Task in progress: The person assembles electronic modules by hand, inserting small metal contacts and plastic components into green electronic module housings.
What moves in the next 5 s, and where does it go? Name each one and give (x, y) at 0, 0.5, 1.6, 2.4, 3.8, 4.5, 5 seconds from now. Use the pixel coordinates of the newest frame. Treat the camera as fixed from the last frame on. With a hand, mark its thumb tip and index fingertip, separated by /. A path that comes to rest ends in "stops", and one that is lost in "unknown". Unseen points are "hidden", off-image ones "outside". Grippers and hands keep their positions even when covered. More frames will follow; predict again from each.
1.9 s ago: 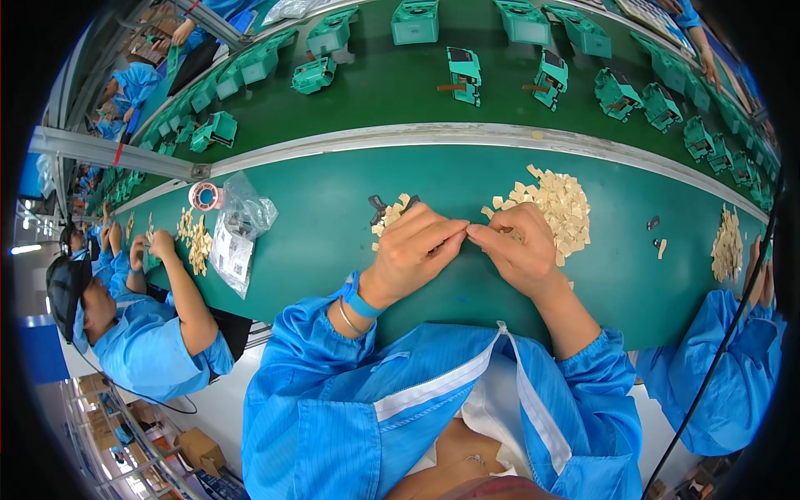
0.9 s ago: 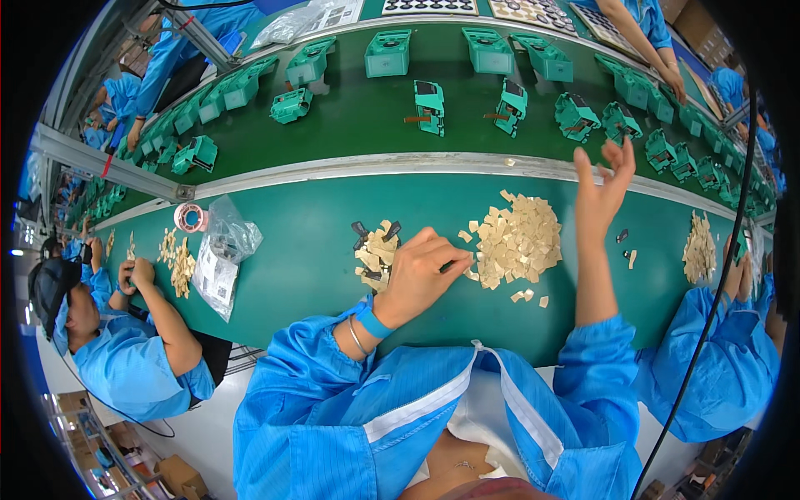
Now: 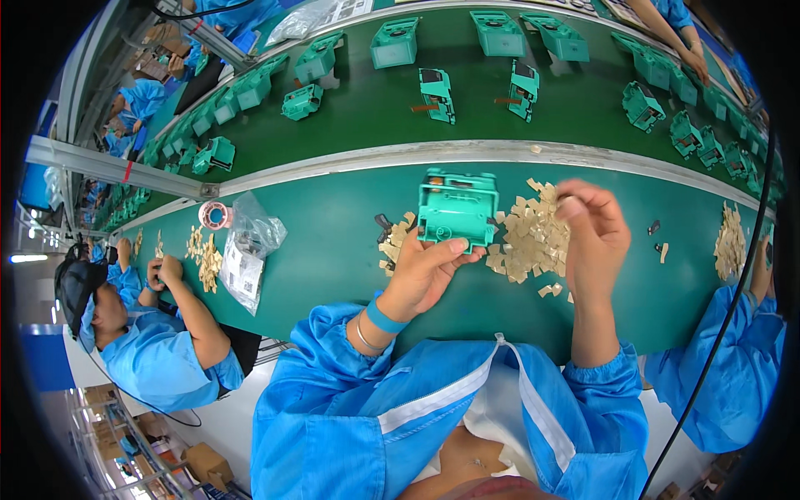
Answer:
green module housing: (458, 210) (461, 206) (472, 211) (489, 218) (464, 208) (433, 191) (462, 190)
small black flex strip with metal contact: (565, 200) (510, 235) (510, 235) (488, 252) (497, 238) (476, 233) (490, 236)
left hand: (462, 242)/(472, 220) (463, 244)/(466, 216) (468, 254)/(468, 217) (448, 251)/(474, 230) (465, 249)/(428, 178) (446, 240)/(391, 182) (464, 243)/(451, 206)
right hand: (565, 202)/(573, 181) (501, 242)/(511, 231) (504, 241)/(513, 229) (497, 249)/(505, 243) (506, 236)/(512, 232) (537, 213)/(549, 187) (499, 242)/(509, 231)

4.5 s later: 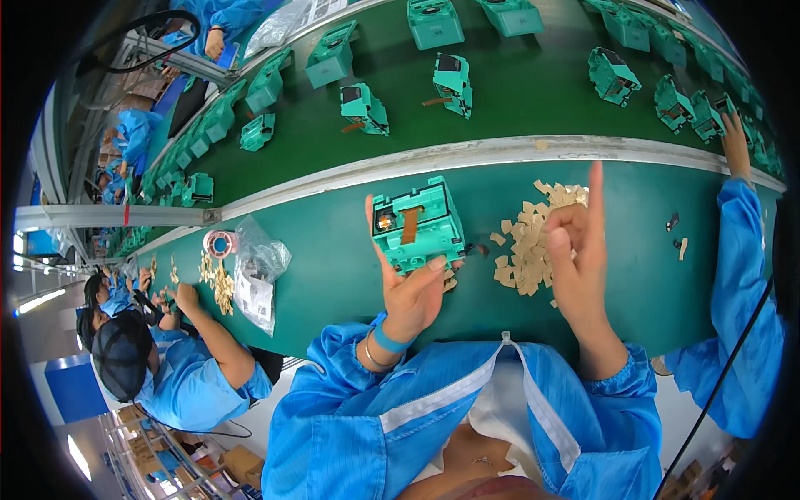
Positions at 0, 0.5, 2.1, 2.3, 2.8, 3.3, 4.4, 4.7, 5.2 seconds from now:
green module housing: (418, 225) (451, 217) (491, 220) (492, 218) (503, 211) (509, 215) (485, 69) stops
small black flex strip with metal contact: (475, 250) (488, 258) hidden (491, 260) (493, 266) (493, 275) hidden hidden hidden
small black flex strip with metal contact: hidden hidden hidden hidden hidden hidden (406, 232) (435, 234) (485, 239)
left hand: (442, 262)/(380, 200) (460, 267)/(446, 220) (459, 269)/(475, 241) (461, 271)/(476, 238) (465, 281)/(482, 238) (471, 278)/(485, 240) (407, 241)/(404, 215) (444, 243)/(436, 221) (422, 238)/(424, 223)
right hand: (538, 232)/(553, 194) (498, 264)/(508, 252) unknown

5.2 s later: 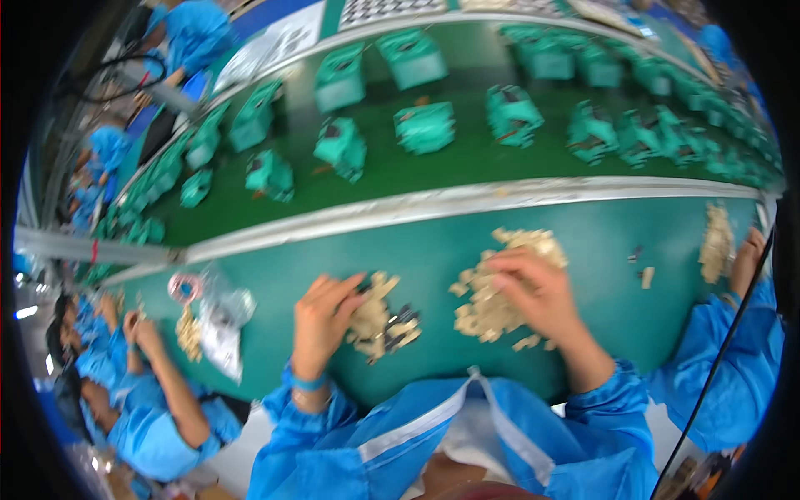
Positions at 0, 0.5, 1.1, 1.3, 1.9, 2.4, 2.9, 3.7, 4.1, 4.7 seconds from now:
small black flex strip with metal contact: (421, 298) (472, 300) (494, 304) (499, 305) (497, 311) (498, 307) (498, 309) (497, 322) (547, 255) (624, 105)
left hand: (360, 298)/(360, 285) (458, 327)/(473, 307) (472, 317)/(481, 299) (481, 316)/(488, 304) (480, 320)/(486, 310) (478, 310)/(483, 301) (486, 322)/(493, 312) (483, 317)/(494, 322) (481, 309)/(485, 309) (488, 326)/(497, 302)
right hand: (497, 281)/(493, 265) (479, 320)/(475, 321) (497, 309)/(499, 302) (499, 309)/(502, 300) (502, 319)/(501, 313) (510, 315)/(518, 303) (513, 322)/(500, 313) (515, 326)/(500, 317) (572, 300)/(601, 277) (580, 148)/(627, 103)

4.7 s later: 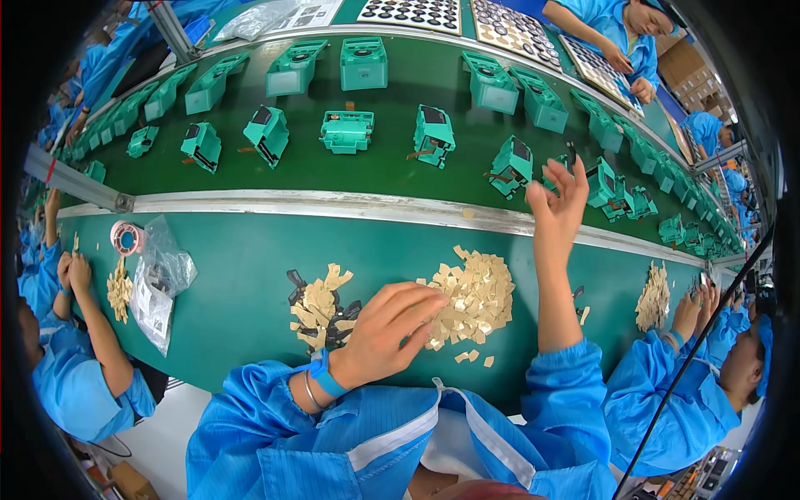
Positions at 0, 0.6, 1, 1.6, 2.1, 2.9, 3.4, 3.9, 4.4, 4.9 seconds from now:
green module housing: (511, 166) (511, 166) (461, 277) (408, 269) (413, 271) (412, 270) (424, 277) (423, 277) (414, 272) (416, 277)
small black flex strip with metal contact: (571, 152) (511, 167) (462, 181) (465, 297) (464, 294) (452, 291) (442, 300) (441, 301) (441, 306) (430, 306)
left hand: (430, 321)/(444, 295) (432, 333)/(447, 307) (432, 327)/(431, 267) (421, 313)/(410, 268) (426, 317)/(412, 268) (410, 304)/(402, 260) (405, 306)/(411, 269) (406, 307)/(413, 272) (405, 310)/(408, 268) (406, 314)/(409, 265)
right hand: (528, 184)/(573, 158) (506, 168)/(562, 143) (482, 242)/(484, 182) (459, 301)/(468, 292) (454, 300)/(465, 290) (459, 298)/(457, 284) (455, 302)/(459, 292) (453, 302)/(461, 294) (451, 307)/(460, 294) (460, 300)/(457, 286)

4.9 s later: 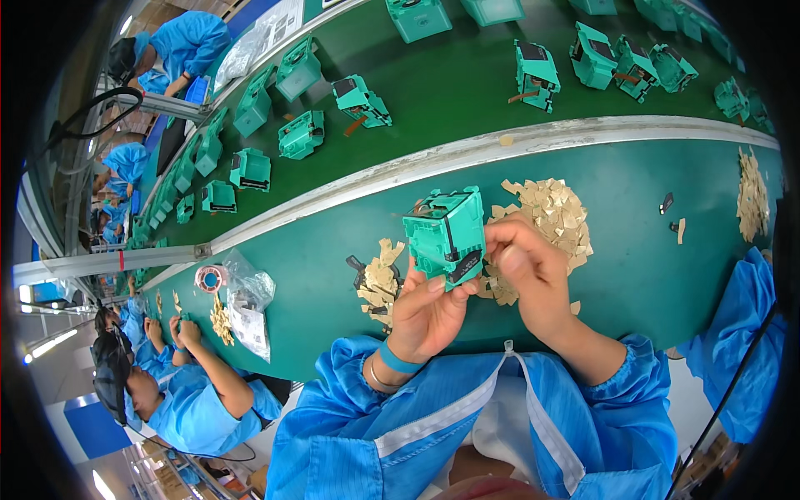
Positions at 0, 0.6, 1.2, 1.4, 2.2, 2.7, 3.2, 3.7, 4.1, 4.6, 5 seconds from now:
green module housing: (446, 236) (460, 235) (356, 122) stops
small black flex strip with metal contact: (465, 265) (498, 256) hidden hidden hidden hidden hidden hidden hidden hidden hidden
small black flex strip with metal contact: hidden hidden (402, 248) (404, 249) (504, 231) (509, 253) (513, 260) (518, 260) (518, 265) (523, 259) (525, 268)
left hand: (436, 281)/(434, 226) (462, 277)/(433, 210) outside outside (481, 248)/(479, 232) (476, 262)/(491, 246) (486, 271)/(496, 247) (506, 274)/(510, 264) (509, 268)/(508, 258) (512, 264)/(510, 253) (510, 260)/(523, 263)
right hand: (484, 255)/(483, 238) (503, 236)/(491, 233) (409, 126)/(419, 109) (410, 253)/(405, 242) (522, 242)/(519, 218) (521, 251)/(518, 259) (517, 271)/(514, 266) (520, 269)/(522, 255) (532, 271)/(530, 270) (538, 258)/(534, 248) (541, 276)/(535, 259)

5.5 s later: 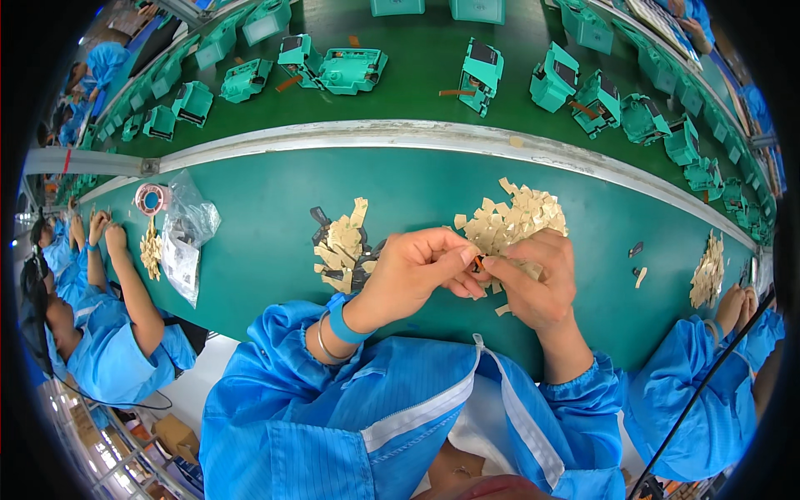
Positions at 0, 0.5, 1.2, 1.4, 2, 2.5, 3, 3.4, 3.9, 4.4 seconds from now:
green module housing: (554, 77) (554, 77) (518, 271) (538, 238) (500, 222) (462, 219) (461, 213) (465, 215) (465, 215) (498, 230)
small black flex strip with metal contact: (478, 262) (629, 100) (553, 123) (563, 151) (584, 162) (540, 251) (527, 243) (526, 246) (517, 245) (500, 265)
left hand: (468, 248)/(478, 259) (461, 253)/(477, 235) (492, 267)/(493, 214) (495, 311)/(463, 174) (466, 251)/(461, 190) (464, 235)/(445, 184) (473, 243)/(436, 179) (477, 249)/(438, 180) (465, 245)/(443, 186) (446, 239)/(470, 217)
right hand: (497, 271)/(491, 261) (580, 132)/(634, 112) (533, 226)/(561, 134) (554, 202)/(569, 158) (518, 257)/(581, 175) (533, 252)/(548, 245) (513, 253)/(530, 239) (513, 252)/(530, 241) (516, 255)/(525, 234) (512, 261)/(520, 253)

